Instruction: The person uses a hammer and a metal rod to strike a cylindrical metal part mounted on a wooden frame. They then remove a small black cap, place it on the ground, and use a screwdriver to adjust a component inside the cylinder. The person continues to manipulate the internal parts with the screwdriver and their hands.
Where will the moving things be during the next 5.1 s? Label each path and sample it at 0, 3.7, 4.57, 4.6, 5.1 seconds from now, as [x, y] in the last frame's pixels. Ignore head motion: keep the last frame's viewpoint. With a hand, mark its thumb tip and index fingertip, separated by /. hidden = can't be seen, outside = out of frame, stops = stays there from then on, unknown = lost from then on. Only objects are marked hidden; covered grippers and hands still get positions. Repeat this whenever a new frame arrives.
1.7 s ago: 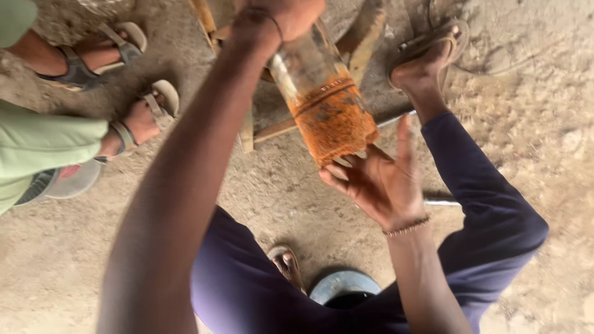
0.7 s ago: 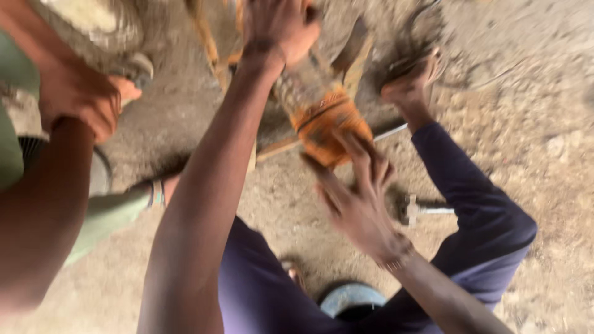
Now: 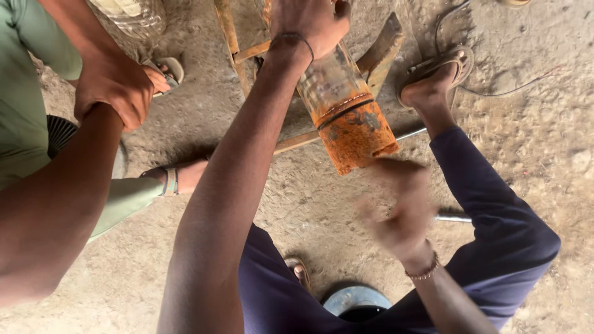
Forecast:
left hand: [344, 5]/[335, 3] [334, 5]/[321, 22] [317, 133]/[322, 120] [313, 132]/[318, 119] [299, 128]/[318, 119]
right hand: [381, 168]/[403, 147] [382, 166]/[417, 131] [405, 132]/[360, 126] [400, 131]/[357, 127] [399, 139]/[366, 139]

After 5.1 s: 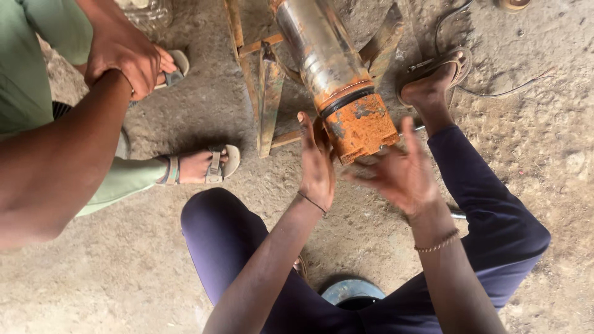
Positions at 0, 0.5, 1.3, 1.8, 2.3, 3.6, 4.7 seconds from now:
rusty orange end cap with black interior: [360, 127] [360, 129] [340, 173] [350, 191] [350, 191] [360, 202] [402, 186]
left hand: [300, 118]/[319, 112] [300, 115]/[331, 111] [321, 150]/[328, 148] [307, 156]/[303, 153] [321, 170]/[319, 179] [357, 188]/[348, 174] [125, 11]/[92, 11]
right hand: [396, 130]/[364, 132] [410, 140]/[407, 131] [339, 179]/[352, 158] [445, 171]/[438, 167] [377, 175]/[374, 166] [365, 200]/[367, 194] [406, 192]/[406, 177]

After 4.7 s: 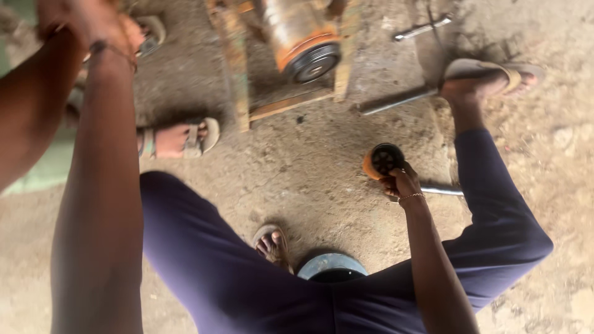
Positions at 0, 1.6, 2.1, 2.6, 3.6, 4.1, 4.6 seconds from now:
rusty orange end cap with black interior: [383, 161] [341, 202] stops
steel pipe: [397, 101] [340, 161] [339, 175] [361, 161] [366, 181] [384, 143] [406, 130]
left hand: outside [213, 18]/outside outside outside outside outside outside
right hand: [388, 168]/[389, 153] [342, 169]/[345, 157] [320, 177]/[323, 168] [339, 156]/[336, 153] [359, 165]/[352, 167] [382, 158]/[370, 161] [399, 161]/[382, 145]

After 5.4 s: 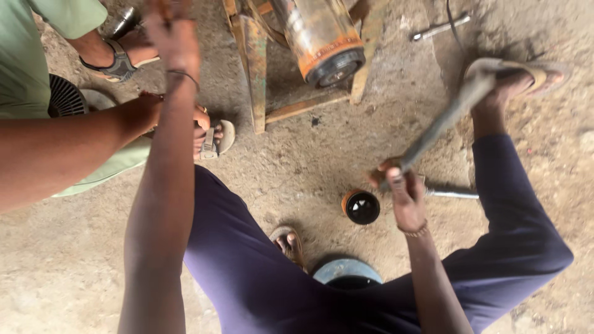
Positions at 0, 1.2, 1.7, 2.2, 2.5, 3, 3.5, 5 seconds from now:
steel pipe: [434, 133] outside [383, 44] [454, 81] [391, 161] [358, 172] [354, 172] [337, 166]
left hand: outside [243, 8]/outside unknown
right hand: [390, 171]/[378, 166] outside [433, 28]/[412, 4] [444, 100]/[457, 89] [387, 171]/[395, 170] [380, 180]/[380, 168] [368, 172]/[355, 159] [340, 121]/[344, 118]

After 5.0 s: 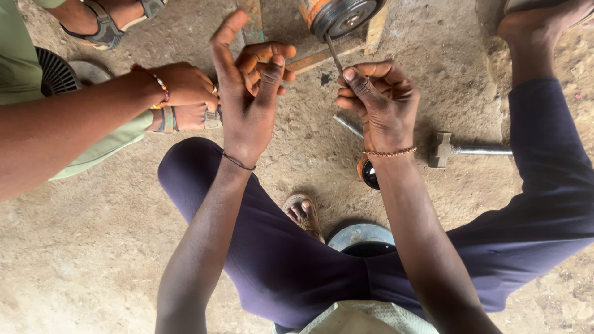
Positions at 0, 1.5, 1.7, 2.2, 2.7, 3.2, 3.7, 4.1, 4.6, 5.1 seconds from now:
steel pipe: [352, 127] [536, 25] [477, 27] [473, 0] outside [298, 140] [342, 99] [541, 9] [382, 102] [345, 118]
thin L-shaped hex key: [335, 58] hidden [337, 66] [337, 66] [341, 46] [345, 69] [342, 61] [342, 54] [340, 44] [342, 58]
left hand: [277, 61]/[242, 23] outside outside outside outside outside outside [300, 56]/[297, 42] [353, 57]/[340, 59] [348, 59]/[342, 59]
right hand: [354, 73]/[359, 68] outside outside outside outside [234, 211]/[265, 189] [316, 127]/[319, 113] [521, 17]/[508, 12] [387, 92]/[374, 100] [359, 66]/[352, 84]

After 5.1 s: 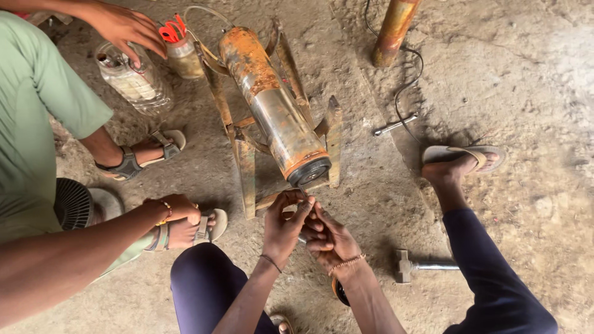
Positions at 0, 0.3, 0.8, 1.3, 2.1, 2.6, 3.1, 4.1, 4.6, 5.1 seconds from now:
right hand: [320, 205]/[316, 217] [326, 205]/[314, 222] [310, 218]/[316, 216] [337, 227]/[343, 216] [331, 220]/[333, 209] [307, 223]/[310, 218] [340, 209]/[341, 198] [336, 226]/[341, 212] [322, 223]/[322, 219] [339, 224]/[328, 222]

